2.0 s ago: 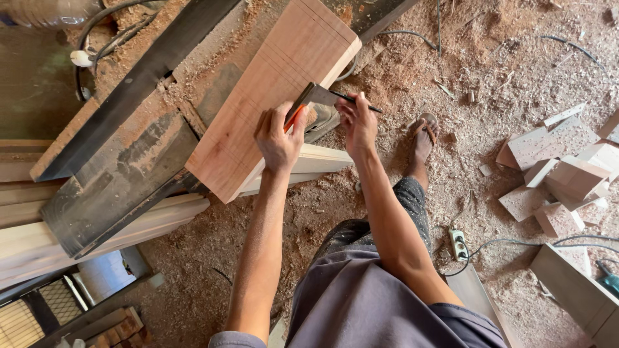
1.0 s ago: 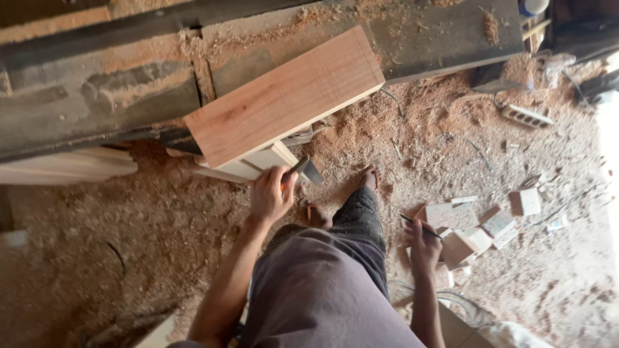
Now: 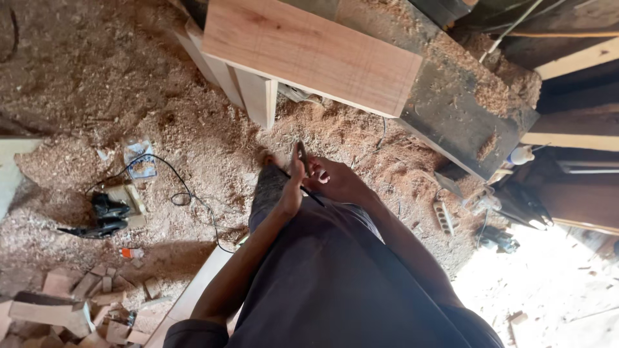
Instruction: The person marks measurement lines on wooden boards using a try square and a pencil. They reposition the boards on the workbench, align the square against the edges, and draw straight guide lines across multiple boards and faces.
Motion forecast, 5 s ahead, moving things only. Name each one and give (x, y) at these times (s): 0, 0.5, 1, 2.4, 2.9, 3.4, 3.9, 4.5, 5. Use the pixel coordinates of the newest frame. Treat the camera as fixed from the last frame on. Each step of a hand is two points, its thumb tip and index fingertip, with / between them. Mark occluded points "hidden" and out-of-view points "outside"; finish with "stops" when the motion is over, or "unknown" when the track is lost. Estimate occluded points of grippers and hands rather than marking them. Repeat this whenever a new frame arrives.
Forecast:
metal try square with orange and black handle: (301, 155) (328, 106) (333, 84) (338, 75) (341, 72) (342, 70) (337, 69) stops
black pencil: (305, 189) (305, 163) (325, 175) (338, 156) (307, 94) (302, 101) (305, 115) (310, 114) (303, 96)
left hand: (296, 159)/(300, 141) (305, 141)/(321, 135) (320, 160)/(338, 167) (347, 148)/(348, 142) (308, 86)/(318, 78) (302, 82)/(311, 83) (307, 100)/(318, 100) (313, 102)/(322, 99) (301, 85)/(314, 80)
right hand: (308, 178)/(308, 159) (344, 119)/(348, 117) (348, 91)/(352, 86) (350, 88)/(363, 86) (352, 89)/(367, 89) (354, 87)/(370, 89) (350, 86)/(363, 82) (348, 85)/(361, 80) (347, 86)/(363, 86)

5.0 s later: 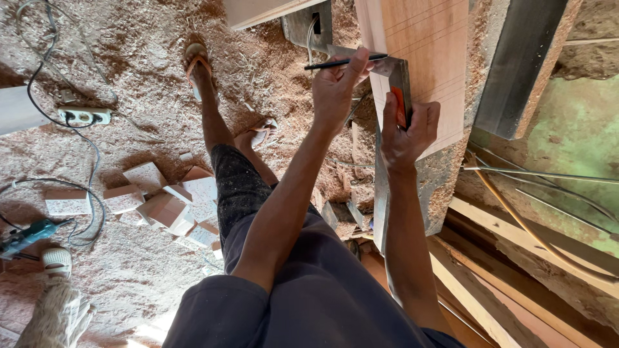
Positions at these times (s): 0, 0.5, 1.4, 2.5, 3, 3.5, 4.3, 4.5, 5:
metal try square with orange and black handle: (395, 71) (396, 68) (392, 52) (394, 51) (396, 52) (393, 49) stops
black pencil: (345, 62) (349, 64) (323, 86) (340, 48) (344, 50) (326, 70) (337, 64) (347, 46) (345, 45)
left hand: (359, 51)/(367, 59) (372, 44)/(364, 58) (341, 79)/(342, 84) (353, 38)/(362, 40) (362, 30)/(359, 40) (342, 58)/(347, 64) (351, 56)/(357, 57) (360, 40)/(365, 39) (358, 36)/(364, 35)
right hand: (389, 96)/(400, 110) (390, 94)/(401, 108) (388, 79)/(402, 86) (387, 79)/(401, 89) (390, 80)/(403, 93) (389, 77)/(403, 86) stops

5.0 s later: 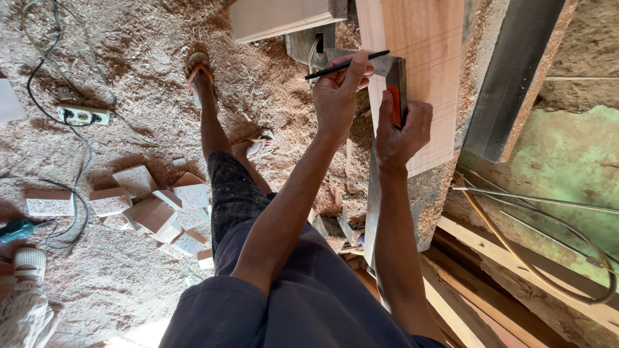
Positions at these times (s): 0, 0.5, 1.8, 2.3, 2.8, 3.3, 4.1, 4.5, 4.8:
metal try square with orange and black handle: (393, 69) (392, 68) (399, 74) (397, 98) (395, 30) (396, 33) (388, 54) (384, 70) (383, 64)
black pencil: (346, 65) (342, 65) (356, 59) (273, 102) (281, 93) (283, 83) outside outside outside
pinkish wooden board with pencil lines and a knot: (419, 58) (419, 58) (419, 58) (419, 58) (419, 58) (419, 58) (423, 39) (416, 53) (416, 56)
left hand: (359, 57)/(365, 57) (354, 56)/(361, 56) (370, 48)/(370, 61) (286, 88)/(289, 101) (293, 76)/(296, 90) (297, 68)/(303, 83) outside outside outside
right hand: (386, 94)/(397, 106) (387, 94)/(399, 109) (392, 94)/(403, 107) (397, 121)/(407, 128) (392, 57)/(404, 72) (392, 60)/(405, 73) (387, 76)/(398, 84) (384, 90)/(396, 97) (384, 87)/(392, 94)

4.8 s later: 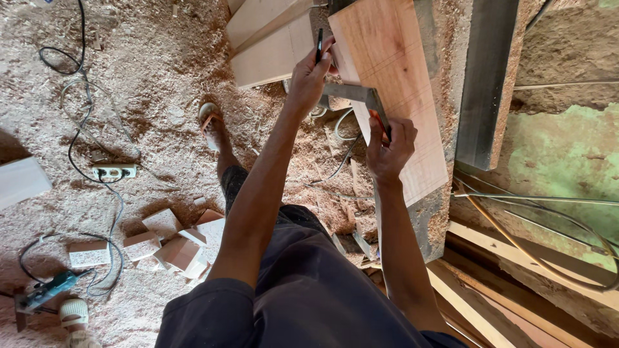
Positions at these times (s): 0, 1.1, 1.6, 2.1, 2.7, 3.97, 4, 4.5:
metal try square with orange and black handle: (368, 98) (370, 88) (367, 87) (369, 86) (373, 86) (369, 83) (370, 83) (367, 79)
black pencil: (319, 46) (295, 116) (308, 109) (316, 102) (326, 90) (311, 87) (310, 90) (312, 108)
left hand: (334, 41)/(340, 20) (300, 107)/(308, 100) (317, 103)/(322, 92) (324, 96)/(330, 85) (333, 76)/(344, 75) (327, 77)/(337, 84) (324, 81)/(335, 88) (325, 101)/(335, 106)
right hand: (371, 116)/(380, 122) (372, 107)/(383, 115) (371, 107)/(381, 114) (371, 106)/(382, 113) (373, 106)/(384, 115) (373, 103)/(384, 113) (373, 102)/(384, 111) (369, 99)/(381, 105)

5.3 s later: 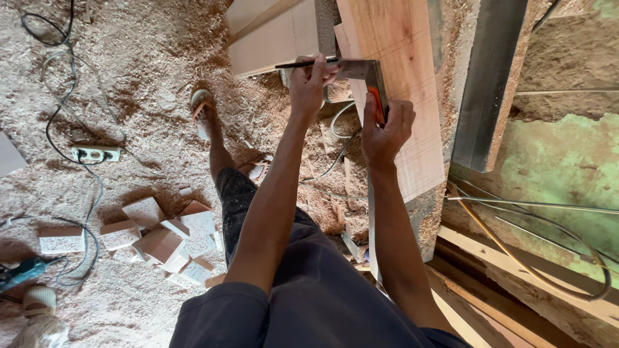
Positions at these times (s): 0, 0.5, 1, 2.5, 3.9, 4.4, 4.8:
metal try square with orange and black handle: (369, 72) (357, 74) (298, 159) (270, 163) (290, 183) (278, 178) (367, 194)
black pencil: (307, 64) (304, 86) (264, 154) (317, 172) (262, 192) (251, 188) (347, 196)
pinkish wooden board with pencil lines and a knot: (398, 85) (398, 85) (398, 85) (398, 85) (398, 85) (370, 105) (374, 106)
left hand: (325, 45)/(332, 59) (329, 92)/(333, 98) (275, 149)/(287, 142) (264, 174)/(288, 150) (305, 84)/(365, 69) (322, 125)/(379, 127) (321, 109)/(376, 121)
right hand: (368, 92)/(380, 103) (359, 94)/(370, 105) (293, 186)/(297, 175) (314, 166)/(314, 161) (279, 180)/(258, 185) (265, 179)/(245, 186) (360, 193)/(344, 185)

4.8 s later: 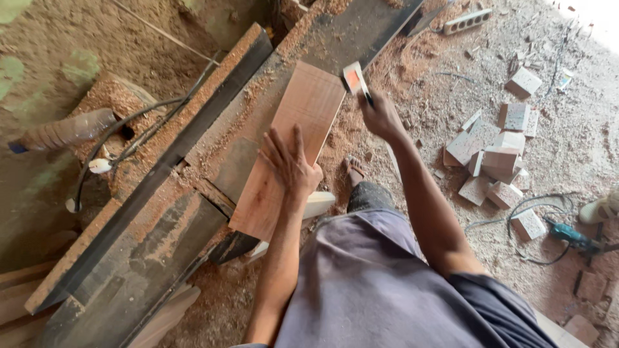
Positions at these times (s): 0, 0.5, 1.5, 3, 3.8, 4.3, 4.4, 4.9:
metal try square with orange and black handle: (356, 79) (338, 56) (345, 82) (344, 186) (241, 278) (304, 319) (302, 320) (245, 242)
black pencil: (368, 99) (356, 75) (361, 102) (377, 196) (273, 204) (293, 202) (287, 201) (300, 193)
pinkish wooden board with pencil lines and a knot: (288, 149) (290, 140) (287, 178) (275, 166) (283, 168) (296, 175) (296, 175) (301, 162)
left hand: (311, 162)/(292, 123) (294, 219)/(252, 188) (295, 218)/(266, 177) (339, 200)/(329, 182) (233, 285)/(233, 280) (288, 330)/(286, 321) (286, 331)/(283, 323) (235, 252)/(224, 247)
right hand: (359, 91)/(359, 105) (345, 69)/(346, 82) (352, 100)/(350, 115) (355, 200)/(377, 197) (280, 230)/(244, 190) (298, 254)/(266, 234) (293, 240)/(258, 211) (306, 214)/(275, 186)

